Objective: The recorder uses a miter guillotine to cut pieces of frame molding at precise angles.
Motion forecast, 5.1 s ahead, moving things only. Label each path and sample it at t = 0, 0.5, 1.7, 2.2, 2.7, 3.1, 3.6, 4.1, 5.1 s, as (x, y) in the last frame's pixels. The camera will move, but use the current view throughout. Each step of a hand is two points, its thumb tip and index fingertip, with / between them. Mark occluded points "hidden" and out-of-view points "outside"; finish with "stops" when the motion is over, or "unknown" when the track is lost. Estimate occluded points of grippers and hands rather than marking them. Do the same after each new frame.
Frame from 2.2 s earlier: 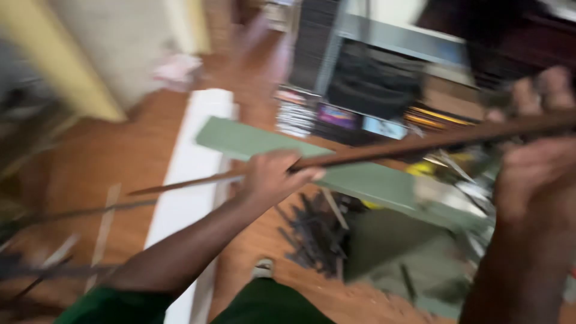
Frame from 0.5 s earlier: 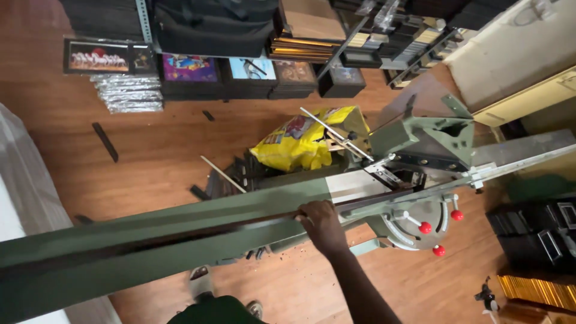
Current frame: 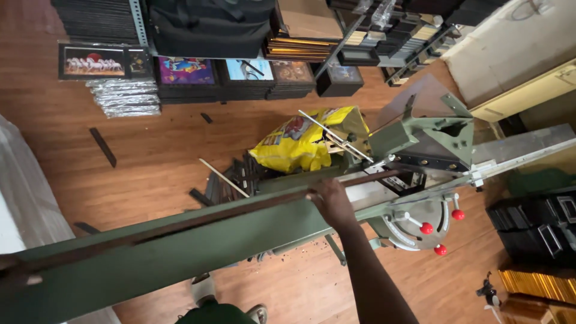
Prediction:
long brown molding strip: (207, 219) (221, 236) (304, 224) (321, 221) (336, 215) (339, 217) (339, 219) (339, 216) (343, 216)
green V-shaped guillotine blade head: (441, 142) (441, 142) (441, 142) (441, 142) (440, 157) (432, 166) (409, 179) (415, 172) (417, 173)
right hand: (308, 197)/(311, 190) (324, 214)/(327, 205) unknown

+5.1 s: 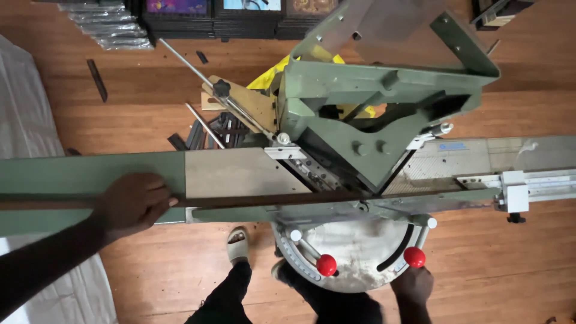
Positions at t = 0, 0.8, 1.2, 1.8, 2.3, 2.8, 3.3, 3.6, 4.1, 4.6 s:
long brown molding strip: (184, 202) (187, 202) (186, 201) (182, 201) (183, 199) (183, 200) (168, 196) (170, 193) (147, 178) (188, 189)
guillotine lever with red knob: (414, 281) (424, 273) (428, 260) (424, 259) (429, 250) (429, 250) (397, 283) stops
green V-shaped guillotine blade head: (372, 148) (363, 155) (388, 153) (356, 160) (386, 156) (357, 161) (362, 136) (384, 128) stops
left hand: (174, 203)/(156, 202) (176, 205)/(161, 204) (171, 204)/(158, 203) (171, 203)/(155, 202) (166, 202)/(158, 199) (168, 201)/(159, 200) (174, 199)/(164, 193) (180, 203)/(169, 190) (203, 183)/(197, 174) (247, 194)/(248, 184)
right hand: (393, 261)/(406, 259) (402, 257)/(412, 257) (407, 255)/(414, 255) (403, 253)/(410, 250) (406, 247)/(408, 240) (406, 245)/(410, 239) (380, 288)/(389, 282) (374, 259)/(386, 261) (374, 258)/(386, 257) (375, 257)/(385, 256)

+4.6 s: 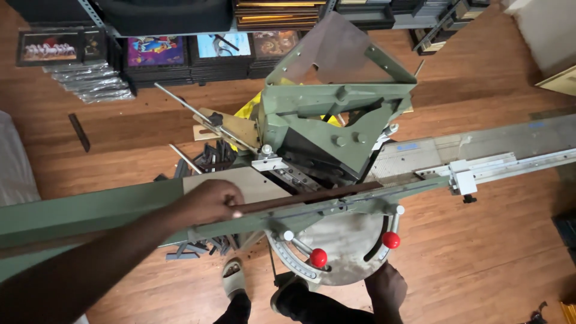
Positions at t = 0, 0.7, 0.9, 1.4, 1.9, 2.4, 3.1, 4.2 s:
long brown molding strip: (184, 221) (240, 210) (227, 212) (216, 219) (202, 224) (205, 225) (204, 224) (151, 235)
guillotine lever with red knob: (387, 282) (393, 276) (391, 271) (399, 265) (391, 282) (406, 263) (401, 263) (400, 262)
green V-shaped guillotine blade head: (347, 141) (347, 141) (339, 135) (335, 152) (328, 163) (337, 159) stops
left hand: (240, 218)/(240, 208) (287, 183)/(289, 199) (278, 191)/(281, 192) (266, 205)/(269, 207) (263, 203)/(267, 205) (261, 208)/(265, 210) stops
right hand: (366, 264)/(376, 262) (370, 259)/(379, 257) (371, 257)/(378, 255) (379, 256)/(385, 256) (372, 263)/(378, 267) (386, 254)/(391, 254) (382, 257)/(386, 256) (383, 254)/(386, 251)

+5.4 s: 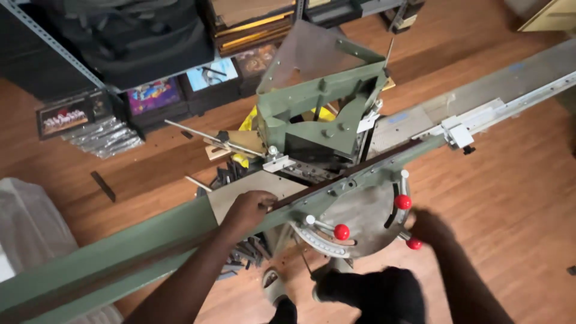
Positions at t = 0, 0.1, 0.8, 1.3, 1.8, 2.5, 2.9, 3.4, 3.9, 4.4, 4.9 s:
long brown molding strip: (171, 252) (166, 251) (186, 239) (206, 234) (231, 224) (218, 228) (232, 222) (235, 221) (221, 231) (229, 222) (220, 227)
short mitered brown molding piece: (383, 157) (383, 157) (533, 136) (357, 226) (352, 200) stops
guillotine lever with red knob: (414, 242) (414, 242) (414, 242) (414, 242) (414, 242) (411, 235) (415, 232) (409, 241) (420, 219) (417, 222) (417, 212)
green V-shaped guillotine blade head: (333, 131) (333, 131) (333, 131) (333, 131) (333, 131) (330, 128) (324, 141) (321, 137) (324, 148) (327, 136) (320, 153)
left hand: (266, 206)/(277, 198) (268, 209)/(269, 205) (280, 204)/(280, 200) (244, 219)/(244, 214) (275, 204)/(279, 200) (277, 203)/(274, 201) (272, 199)/(272, 200) stops
right hand: (404, 226)/(409, 214) (436, 185)/(435, 171) (467, 152)/(479, 154) (346, 221)/(339, 235) (364, 244)/(360, 252) (390, 228)/(397, 227) (395, 226)/(401, 226) (389, 234)/(397, 233) (397, 216)/(405, 216) (397, 218)/(404, 219) (397, 210)/(403, 209)

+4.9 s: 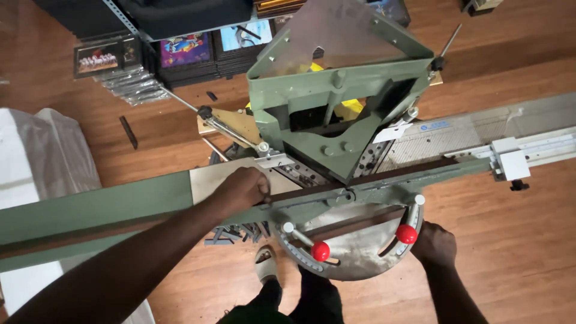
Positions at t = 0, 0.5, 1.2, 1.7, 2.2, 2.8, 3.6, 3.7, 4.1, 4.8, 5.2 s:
long brown molding strip: (203, 213) (177, 216) (159, 219) (140, 216) (157, 204) (187, 207) (201, 200) (202, 201) (212, 198) (212, 199) (207, 199)
short mitered brown molding piece: hidden (409, 167) (409, 167) (402, 161) (566, 128) (367, 232) (357, 213) stops
guillotine lever with red knob: (435, 242) (442, 233) (429, 252) (409, 264) (409, 264) (409, 264) (412, 254) (414, 255) (424, 243) (424, 243) (431, 232)
green V-shaped guillotine blade head: (337, 148) (352, 141) (339, 141) (352, 107) (352, 107) (352, 107) (352, 107) (354, 109) (344, 124) (347, 122) (339, 136)
left hand: (265, 194)/(263, 194) (262, 193)/(265, 193) (264, 193)/(267, 189) (255, 190)/(258, 186) (236, 192)/(239, 185) (240, 193)/(243, 189) (271, 181)/(276, 179) (268, 182)/(273, 180) (267, 186)/(266, 186) stops
right hand: (412, 231)/(420, 232) (415, 226)/(421, 226) (405, 235)/(416, 240) (442, 175)/(439, 151) (483, 150)/(504, 150) (355, 233)/(348, 239) (383, 252)/(398, 240) (391, 236)/(399, 241) (400, 230)/(405, 231) (401, 232)/(407, 233) (411, 222)/(415, 222)

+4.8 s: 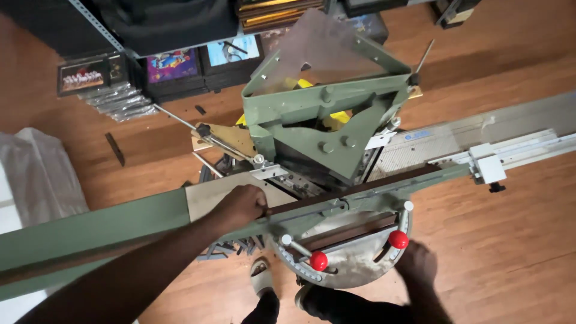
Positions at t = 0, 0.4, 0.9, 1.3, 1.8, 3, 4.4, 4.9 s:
long brown molding strip: (207, 227) (202, 228) (194, 229) (172, 231) (174, 235) (171, 222) (212, 220) (210, 224)
short mitered brown molding piece: hidden hidden hidden (393, 172) (393, 172) (375, 257) (354, 242) (354, 242)
guillotine lever with red knob: (417, 260) (423, 249) (419, 252) (426, 236) (411, 269) (403, 278) (420, 256) (421, 263)
green V-shaped guillotine blade head: (337, 145) (330, 158) (335, 146) (329, 160) (335, 135) (345, 121) (332, 149) (339, 146)
left hand: (263, 210)/(263, 210) (259, 211)/(262, 212) (259, 208)/(263, 210) (257, 206)/(260, 209) (260, 206)/(270, 203) (293, 194)/(303, 188) (252, 208)/(256, 208) (256, 213)/(256, 210)
right hand: (394, 249)/(400, 251) (403, 239)/(408, 239) (398, 242)/(405, 242) (408, 229)/(411, 227) (394, 247)/(400, 250) (348, 255)/(343, 265) (401, 244)/(406, 246) (398, 250)/(407, 250)

